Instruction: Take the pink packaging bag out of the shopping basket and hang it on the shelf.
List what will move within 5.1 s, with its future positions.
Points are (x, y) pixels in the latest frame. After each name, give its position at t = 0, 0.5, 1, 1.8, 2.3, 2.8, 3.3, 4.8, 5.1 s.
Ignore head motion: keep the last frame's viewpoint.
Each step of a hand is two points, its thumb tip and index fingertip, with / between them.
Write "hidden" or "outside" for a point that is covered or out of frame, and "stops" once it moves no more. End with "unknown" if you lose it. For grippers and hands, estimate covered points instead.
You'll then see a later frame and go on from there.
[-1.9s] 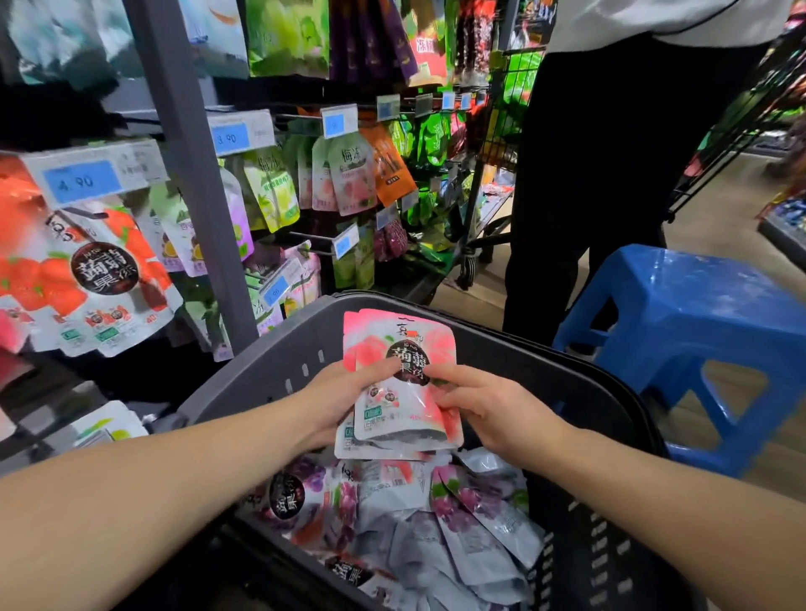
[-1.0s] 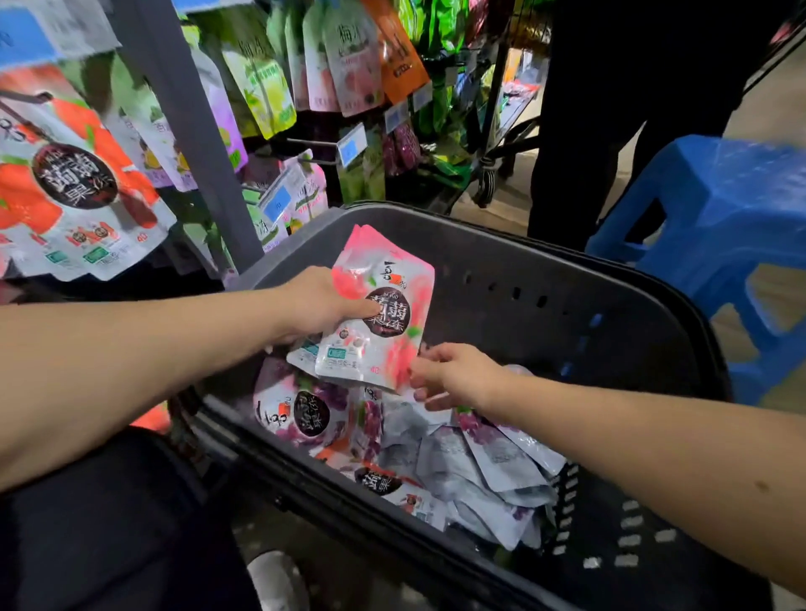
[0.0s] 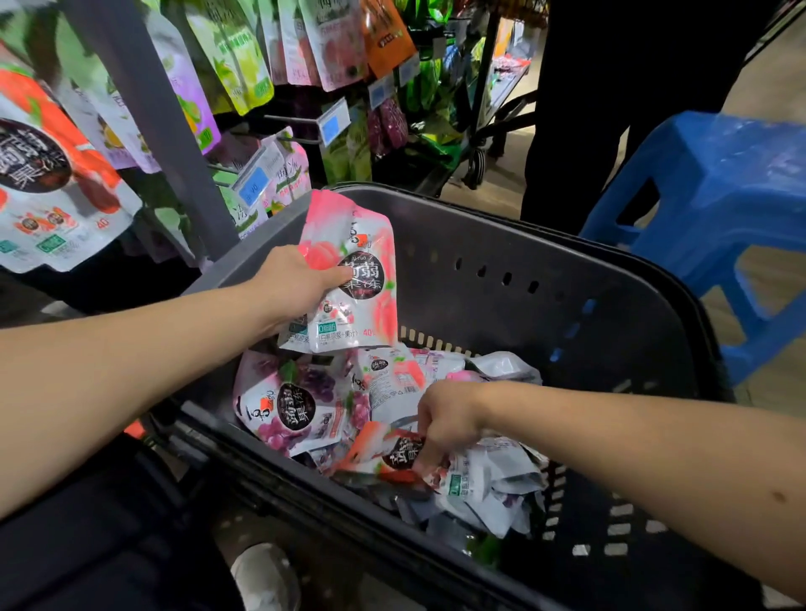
pink peach jelly pouch: (355, 280) (361, 286) (348, 270) (239, 244) outside outside outside outside outside
pink peach jelly pouch: (320, 262) (327, 263) (310, 248) (156, 194) outside outside outside hidden hidden
orange strawberry jelly pouch: (409, 459) (430, 416) (440, 364) (369, 235) (106, 369) outside (18, 194) (21, 178) (34, 173)
left hand: (353, 273)/(332, 283) (360, 277)/(344, 283) (341, 252)/(334, 264) (211, 193)/(191, 248) outside outside outside outside outside
right hand: (410, 469)/(428, 445) (457, 402)/(464, 396) (449, 368)/(464, 366) (399, 252)/(395, 270) (229, 390)/(247, 361) (111, 308)/(104, 300) (122, 237)/(90, 222) (26, 233)/(134, 157) (46, 222)/(90, 129)

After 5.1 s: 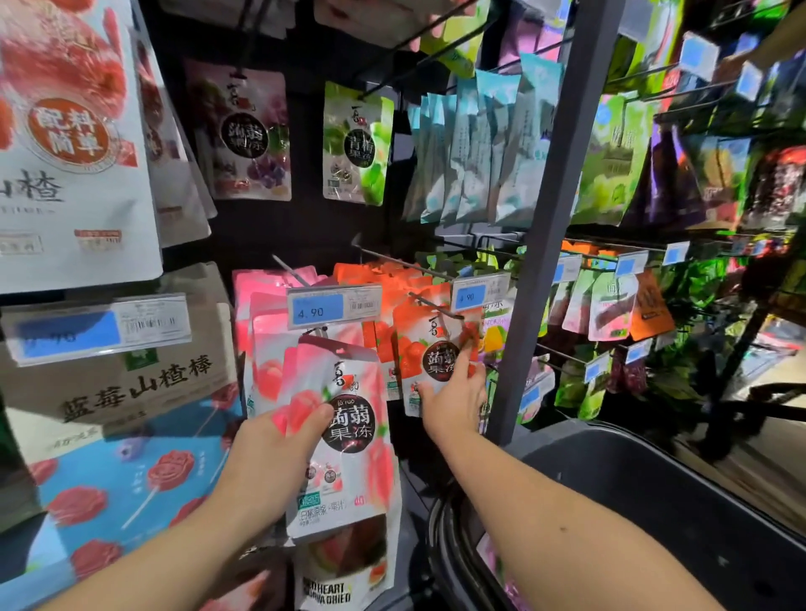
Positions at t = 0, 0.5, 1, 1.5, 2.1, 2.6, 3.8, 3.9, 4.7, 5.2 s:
pink peach jelly pouch: (340, 435) (315, 445) (326, 462) (340, 427) (329, 412) (317, 394) hidden hidden hidden hidden
pink peach jelly pouch: hidden hidden hidden (259, 474) (254, 463) (185, 476) (336, 423) (334, 416) (334, 407) (326, 397)
left hand: (325, 401)/(303, 442) (300, 412)/(281, 455) (308, 432)/(303, 458) (273, 416)/(251, 477) (275, 410)/(238, 457) (196, 421)/(151, 484) (301, 453)/(282, 426) (295, 448)/(276, 414) (289, 428)/(270, 388) (289, 423)/(269, 382)
right hand: (424, 383)/(470, 344) (407, 412)/(431, 379) (329, 473)/(358, 411) (359, 442)/(388, 371) (337, 420)/(372, 361) (323, 400)/(364, 357) (354, 421)/(373, 393) (347, 410)/(376, 379) (352, 395)/(381, 365) (349, 383)/(378, 354)

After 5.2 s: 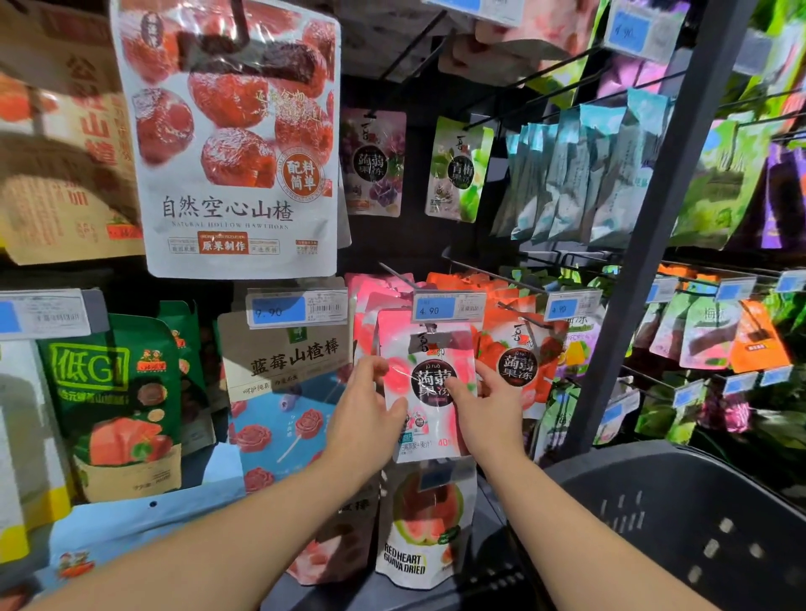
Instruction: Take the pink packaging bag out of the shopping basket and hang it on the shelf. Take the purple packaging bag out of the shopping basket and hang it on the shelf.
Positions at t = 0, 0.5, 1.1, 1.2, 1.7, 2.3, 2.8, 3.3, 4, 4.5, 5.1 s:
pink peach jelly pouch: (428, 384) (429, 387) (420, 377) (420, 377) (424, 384) (450, 411) stops
left hand: (402, 399)/(390, 364) (433, 419)/(373, 366) (415, 405)/(380, 363) (418, 405)/(379, 364) (408, 412)/(365, 369) (604, 534)/(591, 519) outside outside outside outside (764, 588)/(769, 606)
right hand: (451, 373)/(474, 353) (450, 441)/(468, 365) (432, 416)/(435, 378) (430, 415)/(435, 384) (466, 426)/(480, 378) (683, 591)/(670, 543) outside outside outside outside outside

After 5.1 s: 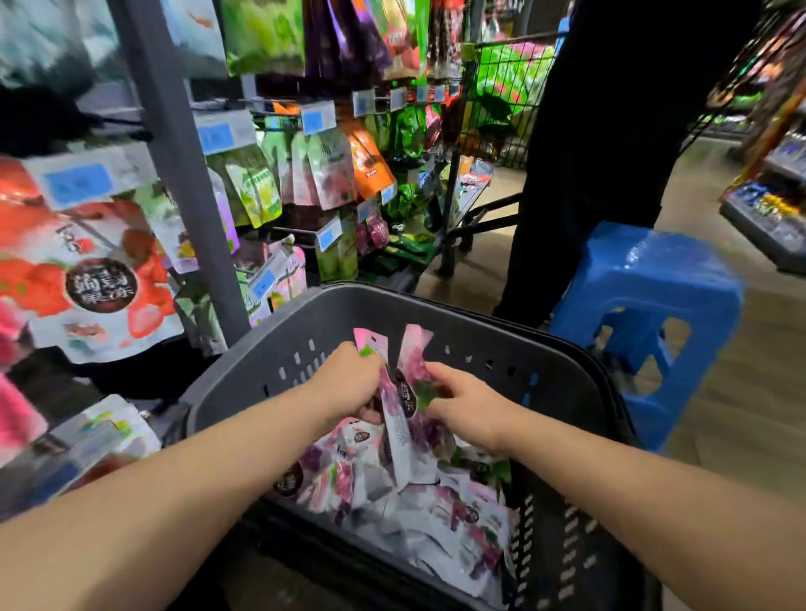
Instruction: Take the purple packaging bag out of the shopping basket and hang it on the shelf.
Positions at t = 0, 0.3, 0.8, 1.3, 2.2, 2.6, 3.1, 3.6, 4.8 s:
purple grape jelly pouch: (389, 409) (383, 376) (419, 385) (370, 353) (385, 360) (386, 377) hidden hidden hidden
purple grape jelly pouch: (421, 393) (411, 374) (461, 362) (465, 373) (450, 374) (428, 376) (365, 388) (361, 382) (185, 364)
purple grape jelly pouch: hidden hidden (425, 511) (425, 511) (425, 511) (425, 511) (425, 511) (421, 533) (328, 349)
left hand: (374, 370)/(380, 380) (390, 371)/(393, 368) (409, 357)/(391, 388) (372, 354)/(363, 357) (403, 326)/(393, 339) (433, 380)/(424, 372) (371, 394)/(345, 397) (371, 389)/(346, 391) (226, 350)/(186, 387)
right hand: (425, 409)/(408, 368) (391, 435)/(404, 372) (455, 380)/(440, 364) (473, 355)/(467, 348) (461, 356)/(461, 362) (440, 362)/(442, 374) (407, 562)/(427, 515) (377, 553)/(415, 546) (335, 347)/(324, 347)

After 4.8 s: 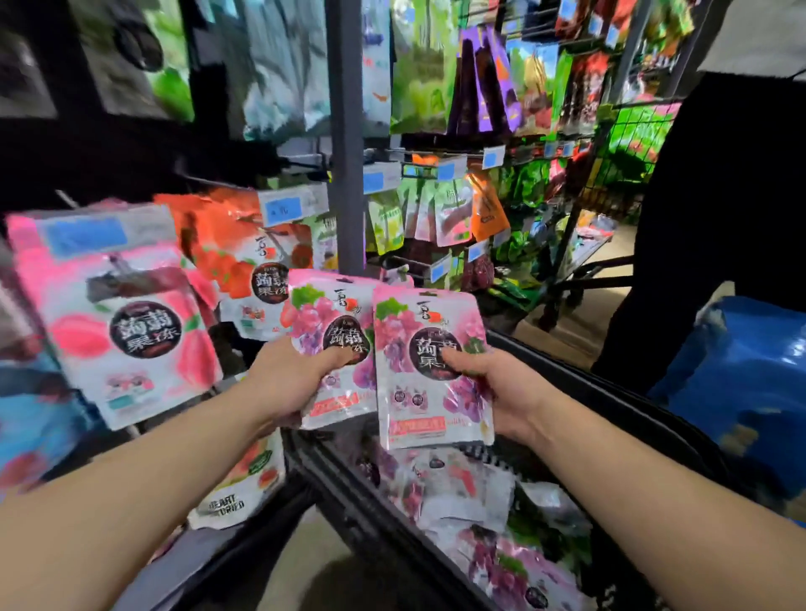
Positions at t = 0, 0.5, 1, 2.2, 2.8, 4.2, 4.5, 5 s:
purple grape jelly pouch: (339, 346) (171, 372) (55, 330) outside outside outside outside outside
purple grape jelly pouch: (432, 365) (299, 343) (177, 279) outside outside outside outside outside
left hand: (353, 348)/(320, 370) (204, 358)/(143, 404) (83, 280)/(55, 354) outside outside outside outside outside
right hand: (438, 364)/(428, 364) (298, 324)/(341, 321) (193, 252)/(213, 270) outside outside (2, 71)/outside (14, 58)/(7, 13) outside

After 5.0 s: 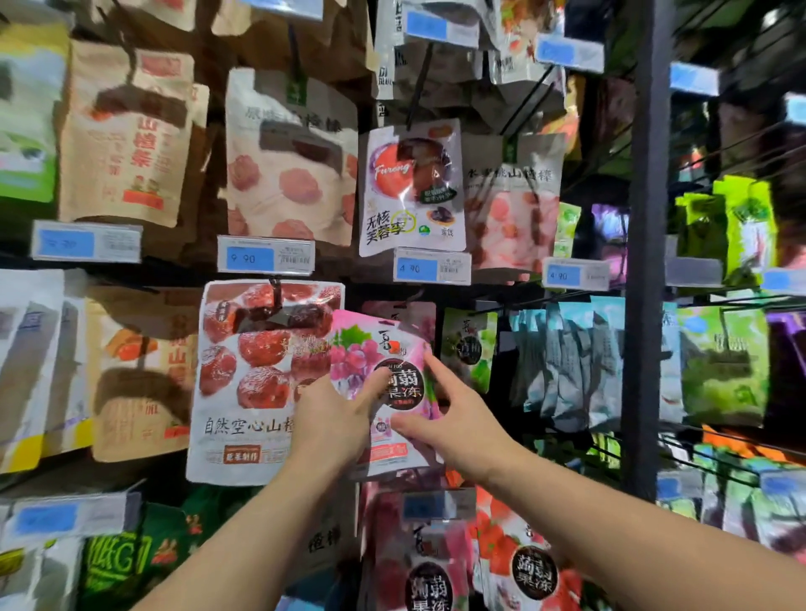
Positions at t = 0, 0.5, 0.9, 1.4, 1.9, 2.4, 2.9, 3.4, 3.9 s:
purple grape jelly pouch: hidden (324, 381) (320, 388) (312, 381) (312, 386) (403, 374) (419, 353) stops
purple grape jelly pouch: (390, 393) (414, 362) (418, 359) (412, 357) (396, 354) hidden hidden hidden hidden
left hand: (381, 367)/(366, 406) (323, 345)/(305, 398) (318, 359)/(301, 405) (309, 355)/(292, 394) (306, 361)/(291, 401) (392, 340)/(385, 379) (405, 327)/(405, 358) (404, 336)/(398, 363) (410, 330)/(409, 360)
right hand: (394, 421)/(426, 348) (414, 388)/(455, 312) (418, 379)/(458, 315) (408, 384)/(436, 342) (419, 356)/(431, 339) (432, 357)/(444, 329) (445, 340)/(454, 319) stops

